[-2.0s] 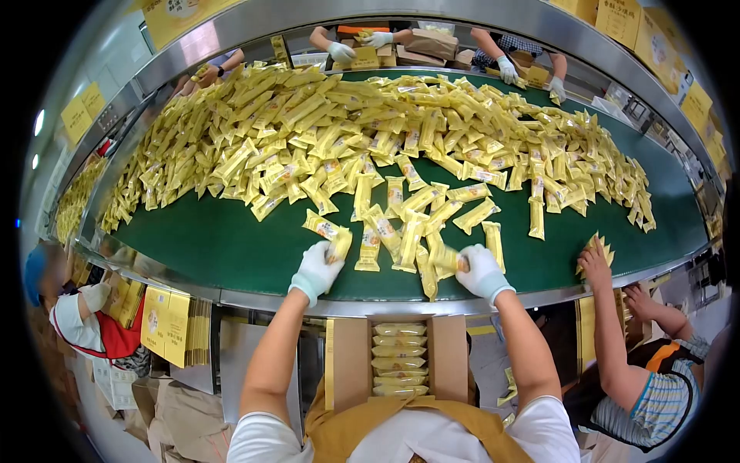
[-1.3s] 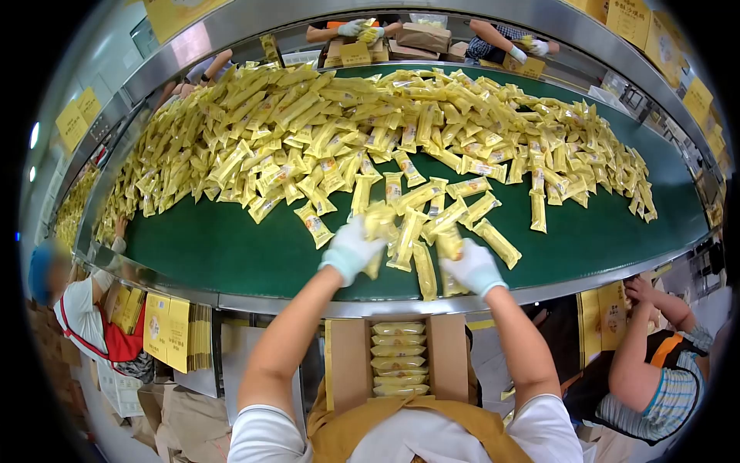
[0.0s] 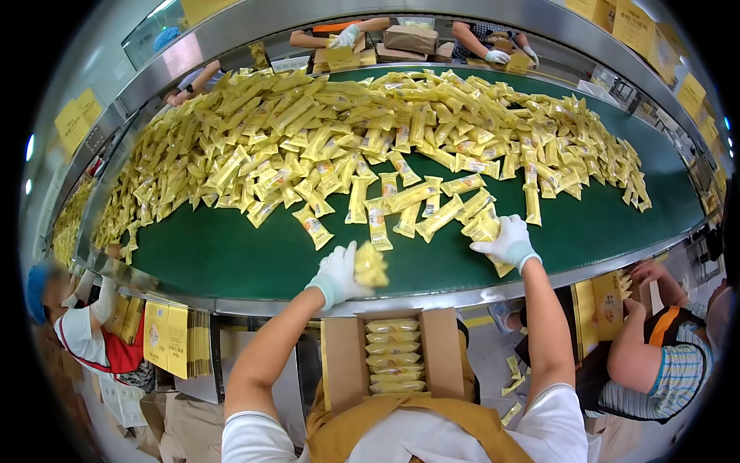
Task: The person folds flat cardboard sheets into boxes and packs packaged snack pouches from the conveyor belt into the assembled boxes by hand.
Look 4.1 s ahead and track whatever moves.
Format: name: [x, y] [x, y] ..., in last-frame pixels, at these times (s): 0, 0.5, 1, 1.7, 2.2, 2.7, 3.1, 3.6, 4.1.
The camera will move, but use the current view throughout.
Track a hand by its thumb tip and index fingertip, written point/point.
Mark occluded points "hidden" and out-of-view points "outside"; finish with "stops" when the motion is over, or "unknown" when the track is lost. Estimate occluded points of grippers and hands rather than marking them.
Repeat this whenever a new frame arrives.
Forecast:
bunch of yellow snack pouches: [370, 265] [406, 221] [374, 261] [340, 306] [390, 339] [371, 337] stops
bunch of yellow snack pouches: [484, 231] [468, 260] [476, 257] [370, 380] [373, 392] [377, 377] stops
bunch of yellow snack pouches: hidden hidden hidden hidden hidden hidden hidden [307, 245] [344, 257]
bunch of yellow snack pouches: hidden hidden hidden hidden hidden hidden hidden [413, 252] [415, 224]
left hand: [370, 288]/[358, 245] [418, 242]/[387, 220] [374, 285]/[358, 229] [304, 306]/[354, 283] [380, 351]/[389, 315] [349, 245]/[342, 244] [367, 222]/[364, 199] [313, 262]/[296, 235] [342, 279]/[329, 264]
right hand: [471, 251]/[498, 230] [465, 286]/[477, 253] [462, 255]/[475, 234] [380, 395]/[360, 359] [378, 387]/[369, 373] [421, 231]/[429, 219] [395, 225]/[397, 194] [425, 272]/[415, 246] [423, 247]/[433, 230]

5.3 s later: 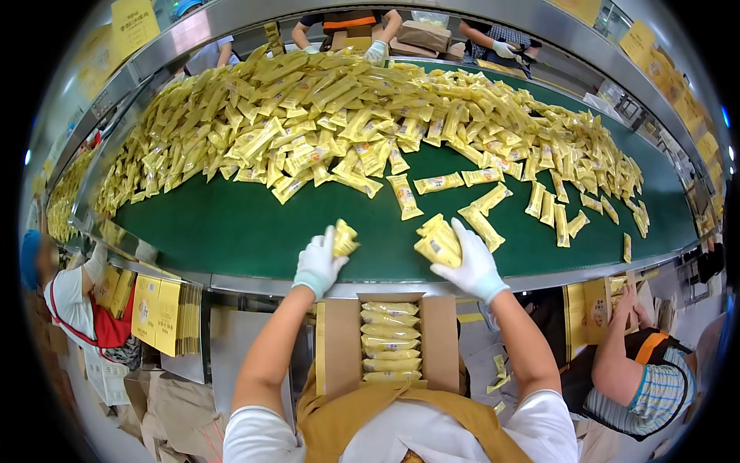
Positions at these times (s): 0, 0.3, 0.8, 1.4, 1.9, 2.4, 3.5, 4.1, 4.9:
yellow cardboard box: [390, 340] [390, 340] [390, 340] [383, 351] [405, 275] outside hidden hidden outside
bunch of yellow snack pouches: [343, 240] [377, 271] [395, 347] hidden hidden hidden hidden hidden hidden
bunch of yellow snack pouches: [438, 242] [384, 363] [392, 387] hidden hidden hidden hidden hidden hidden
left hand: [344, 261]/[330, 227] [368, 298]/[358, 251] [394, 370]/[394, 331] [372, 374]/[370, 338] [369, 332]/[343, 288] outside [289, 139]/[279, 126] [334, 193]/[326, 179] [301, 306]/[287, 305]
right hand: [434, 271]/[453, 223] [404, 376]/[386, 340] [408, 395]/[404, 372] [406, 322]/[411, 314] [463, 279]/[473, 286] outside [386, 127]/[397, 125] [351, 182]/[362, 167] [420, 310]/[434, 309]

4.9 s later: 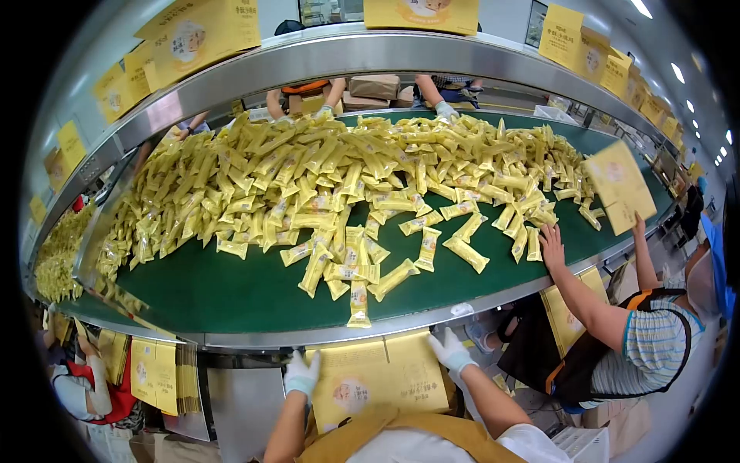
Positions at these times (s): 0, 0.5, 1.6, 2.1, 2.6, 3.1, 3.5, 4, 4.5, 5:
yellow cardboard box: [376, 375] [372, 382] [381, 384] [372, 381] [371, 354] [374, 371] [364, 380] [357, 376] [339, 377] [339, 377]
left hand: [317, 352]/[303, 355] [282, 367]/[287, 354] [370, 409]/[363, 401] [384, 409]/[384, 366] [336, 374]/[312, 316] [328, 372]/[349, 372] [329, 372]/[326, 358] [319, 347]/[301, 326] [334, 278]/[327, 260] [292, 302]/[276, 279]
right hand: [428, 336]/[439, 334] [441, 348]/[447, 332] [393, 412]/[400, 377] [405, 380]/[420, 332] [447, 332]/[433, 329] [405, 372]/[413, 337] [373, 382]/[393, 344] [387, 340]/[391, 320] [359, 276]/[358, 255] [393, 313]/[388, 277]

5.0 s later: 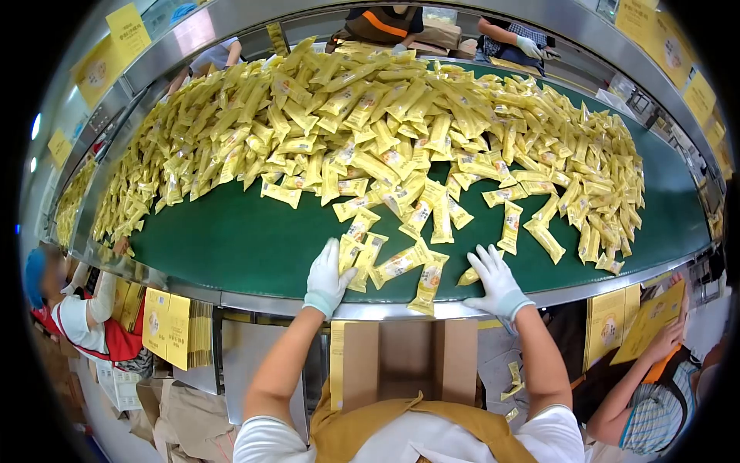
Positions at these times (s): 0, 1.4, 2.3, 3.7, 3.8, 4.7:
bunch of yellow snack pouches: [353, 257] [346, 244] [377, 212] [312, 284] [330, 307] [385, 346]
bunch of yellow snack pouches: [474, 273] [436, 270] [435, 220] [389, 364] [375, 370] [370, 385]
left hand: [354, 270]/[336, 240] [368, 265]/[358, 225] [385, 239]/[368, 206] [311, 302]/[314, 265] [307, 300]/[341, 285] [386, 377]/[397, 332]
right hand: [468, 296]/[471, 255] [436, 287]/[435, 257] [420, 223]/[427, 213] [405, 390]/[381, 343] [392, 391]/[371, 352] [376, 399]/[377, 386]

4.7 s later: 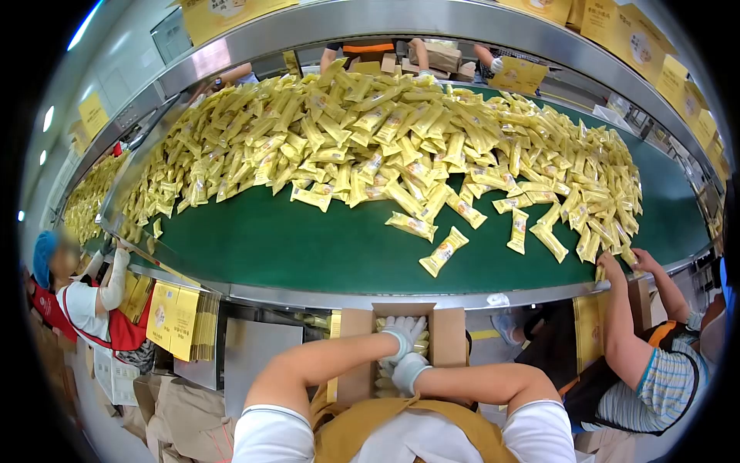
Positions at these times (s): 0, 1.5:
bunch of yellow snack pouches: [407, 340] [391, 328]
bunch of yellow snack pouches: [391, 380] [390, 363]
left hand: [410, 366]/[419, 325] [340, 276]/[340, 247]
right hand: [400, 388]/[400, 378] [457, 264]/[446, 251]

